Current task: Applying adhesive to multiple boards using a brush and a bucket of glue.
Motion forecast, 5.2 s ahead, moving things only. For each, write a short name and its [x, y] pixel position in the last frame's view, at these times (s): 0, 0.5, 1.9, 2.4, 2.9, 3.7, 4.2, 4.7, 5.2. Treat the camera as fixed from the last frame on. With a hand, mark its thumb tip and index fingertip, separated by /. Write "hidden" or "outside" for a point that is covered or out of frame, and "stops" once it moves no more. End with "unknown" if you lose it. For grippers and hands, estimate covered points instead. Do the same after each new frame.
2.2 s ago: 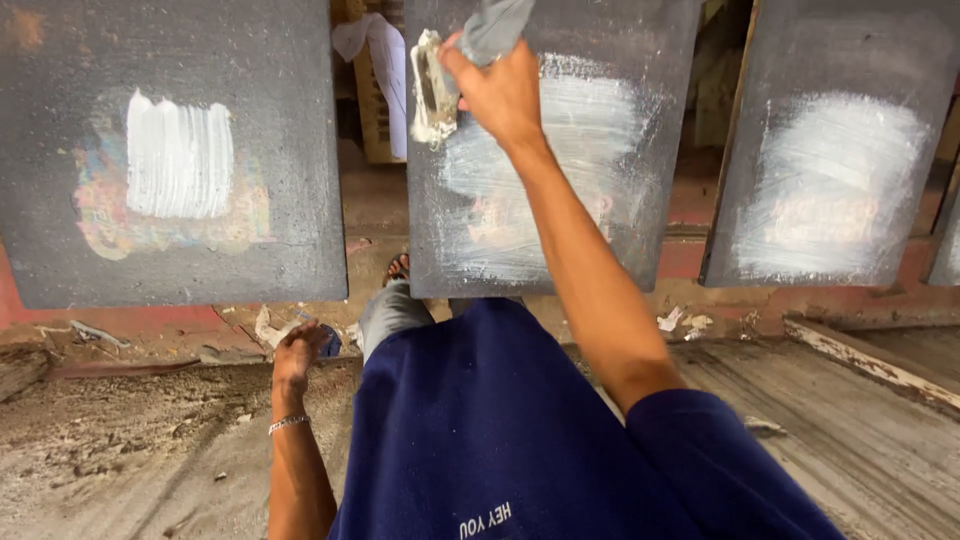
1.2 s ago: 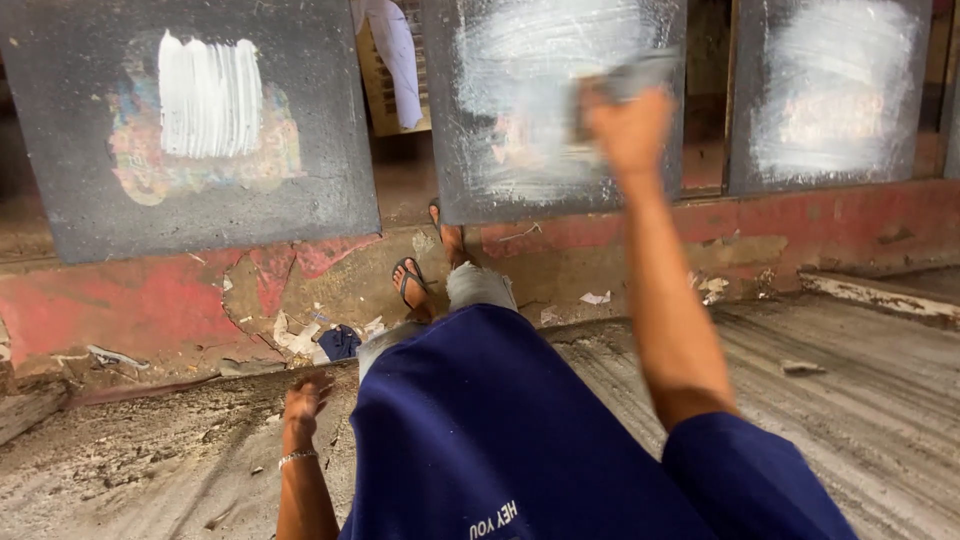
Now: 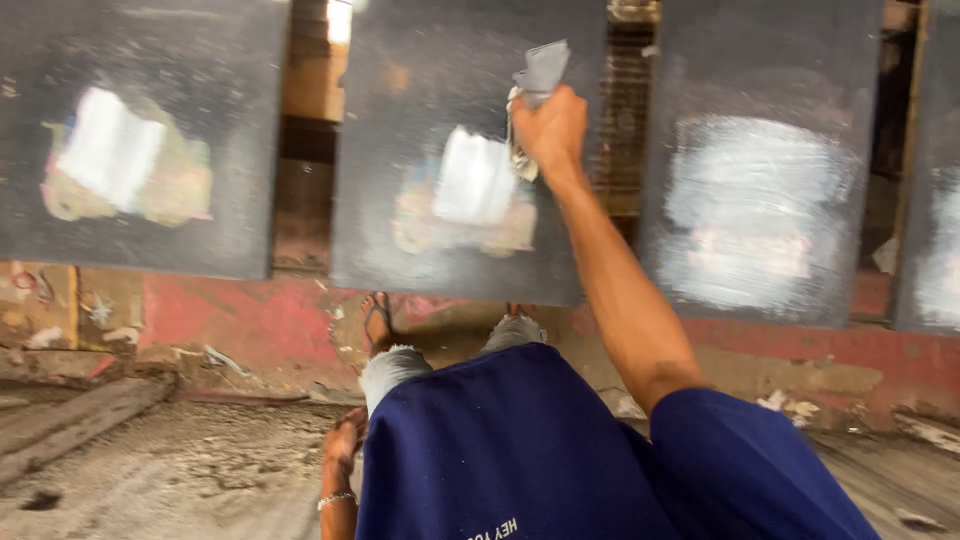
wide brush with grey wrapped handle: [533, 102] [551, 173] [412, 89] [390, 77] [378, 164] [501, 261] [421, 232] [380, 160] [400, 76]
left hand: [361, 411]/[368, 409] [201, 353]/[210, 350] [235, 351]/[247, 342] [282, 354]/[286, 350] [292, 367]/[298, 359] [232, 421]/[243, 411] [221, 414]/[231, 406] [212, 390]/[220, 381] [208, 366]/[220, 357]
right hand: [513, 94]/[524, 111] [542, 171]/[551, 195] [413, 76]/[417, 78] [394, 70]/[393, 79] [369, 171]/[382, 168] [490, 242]/[495, 250] [411, 222]/[418, 222] [376, 144]/[379, 158] [396, 67]/[389, 68]

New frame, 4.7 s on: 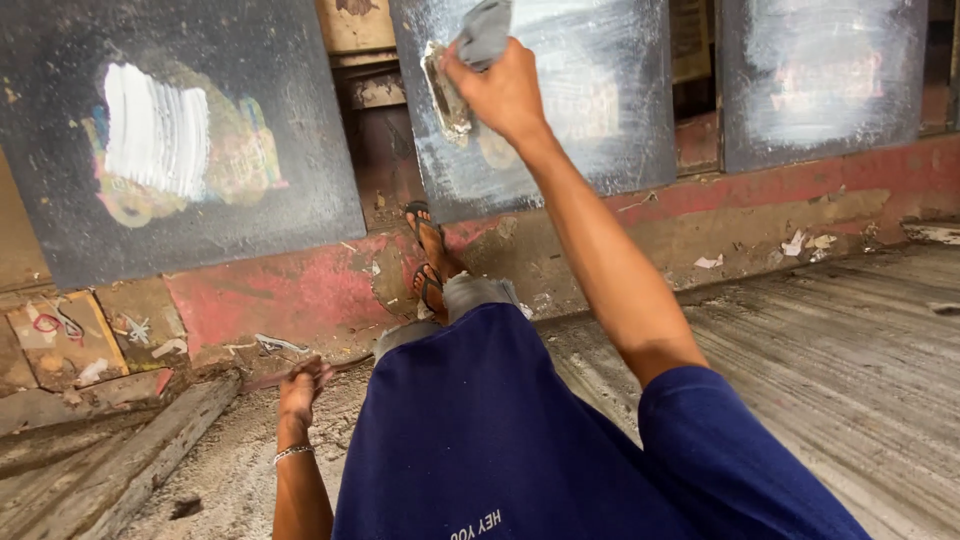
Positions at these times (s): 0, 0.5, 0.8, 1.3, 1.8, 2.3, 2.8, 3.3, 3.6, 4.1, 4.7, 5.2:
wide brush with grey wrapped handle: [462, 69] outside outside outside outside [78, 192] [150, 71] outside [139, 27] [56, 174] [87, 225] [23, 255]
left hand: [317, 369]/[321, 360] [308, 348]/[313, 337] [282, 359]/[289, 349] [164, 406]/[169, 394] [81, 393]/[90, 385] [67, 420]/[81, 421] [72, 407]/[83, 404] [57, 384]/[73, 386] [84, 368]/[103, 366] [95, 374]/[112, 365] [164, 463]/[165, 458] [126, 454]/[143, 446]
right hand: [455, 51]/[460, 66] outside outside outside/[5, 114] outside [70, 184]/[76, 209] [135, 70]/[161, 90] outside [110, 28]/[125, 29] [30, 178]/[57, 167] [71, 225]/[80, 243] [8, 259]/[24, 257]

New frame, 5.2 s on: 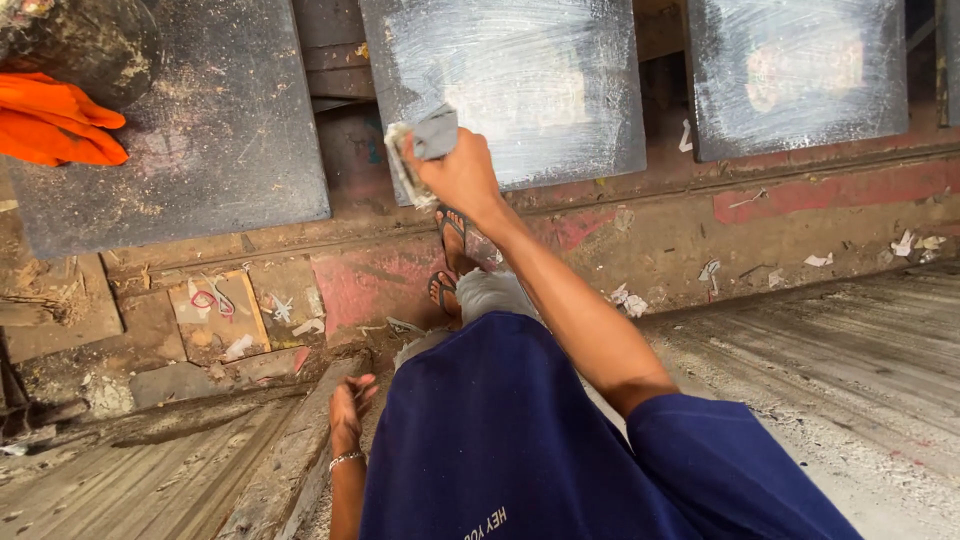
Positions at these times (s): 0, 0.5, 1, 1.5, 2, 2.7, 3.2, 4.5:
wide brush with grey wrapped handle: [420, 150] [472, 81] [618, 3] outside [505, 130] outside outside outside
glue bucket with orange rag: [67, 45] [67, 45] [67, 45] [67, 45] outside outside outside outside
left hand: [356, 388]/[366, 382] [352, 386]/[361, 381] [291, 380]/[301, 374] outside outside outside outside outside
right hand: [413, 151]/[415, 154] [483, 71]/[477, 88] outside/[611, 2] outside [524, 99]/[545, 122] outside outside outside

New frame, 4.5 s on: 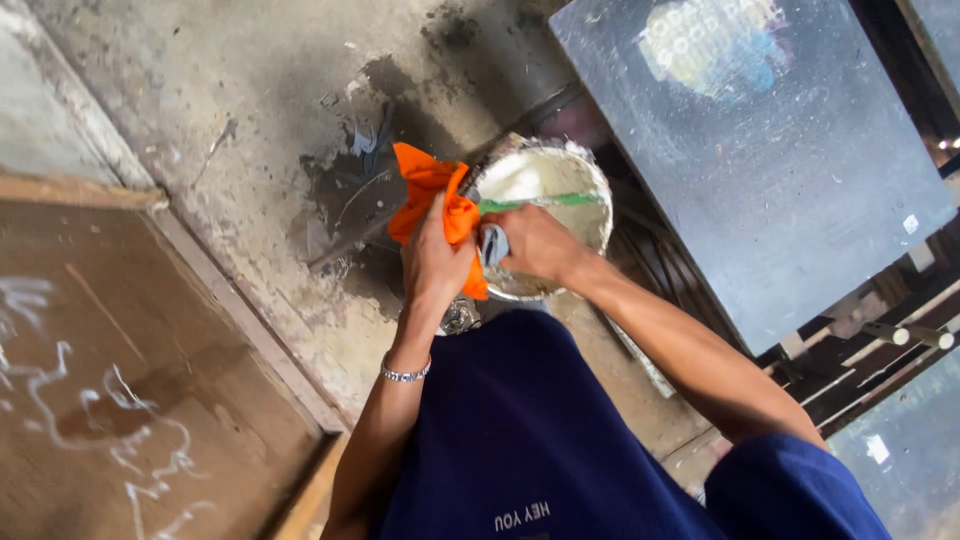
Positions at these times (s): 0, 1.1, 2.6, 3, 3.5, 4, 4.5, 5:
wide brush with grey wrapped handle: [495, 243] outside outside outside outside outside outside outside
glue bucket with orange rag: [537, 214] outside outside outside outside outside outside outside
left hand: [474, 230]/[445, 187] outside outside outside outside outside outside outside
right hand: [495, 253]/[489, 243] outside outside outside outside outside outside outside

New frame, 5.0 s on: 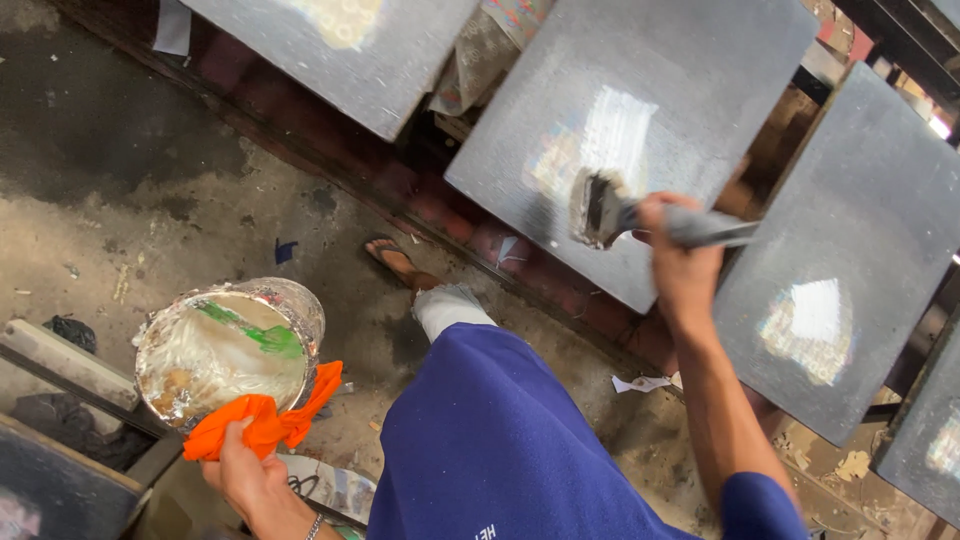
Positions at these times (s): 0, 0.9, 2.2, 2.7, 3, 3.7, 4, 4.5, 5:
wide brush with grey wrapped handle: [638, 216] [258, 16] outside outside outside outside outside outside outside
glue bucket with orange rag: [228, 360] outside outside outside outside outside outside outside outside
left hand: [245, 418]/[228, 415] outside outside outside outside outside outside outside outside
right hand: [640, 209]/[647, 205] [263, 18]/[244, 1] outside outside outside outside outside outside outside

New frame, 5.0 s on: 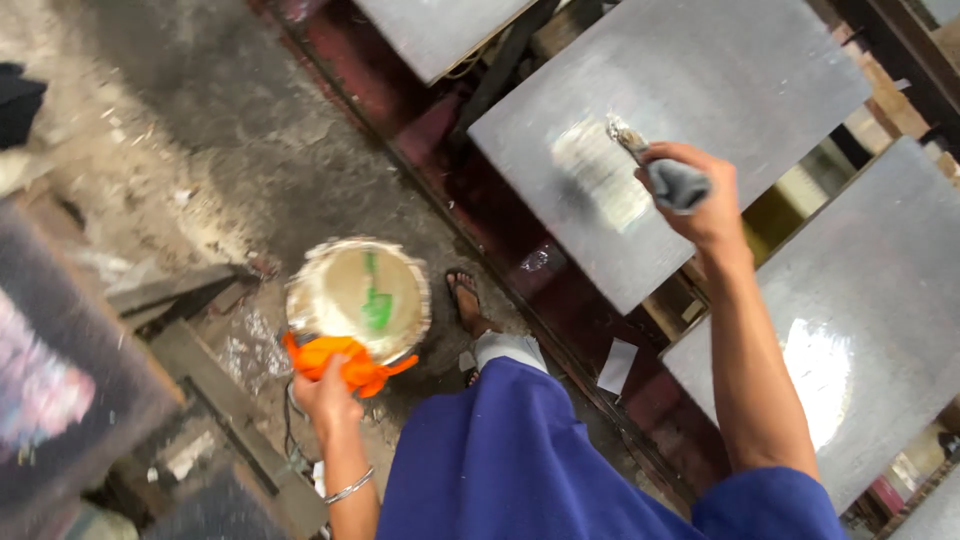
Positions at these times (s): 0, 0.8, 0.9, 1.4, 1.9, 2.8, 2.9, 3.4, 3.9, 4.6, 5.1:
wide brush with grey wrapped handle: [653, 162] [387, 50] [296, 51] [200, 43] outside outside outside outside outside outside outside
glue bucket with orange rag: [360, 305] [318, 134] [304, 118] [205, 29] [180, 20] outside outside outside outside outside outside
left hand: [350, 348]/[316, 345] [294, 185]/[265, 172] [279, 169]/[254, 155] [178, 81]/[137, 62] [160, 70]/[122, 62] outside outside outside outside outside outside
right hand: [638, 188]/[639, 168] [395, 66]/[396, 38] [292, 68]/[278, 40] [176, 45]/[176, 37] outside outside outside outside outside outside outside

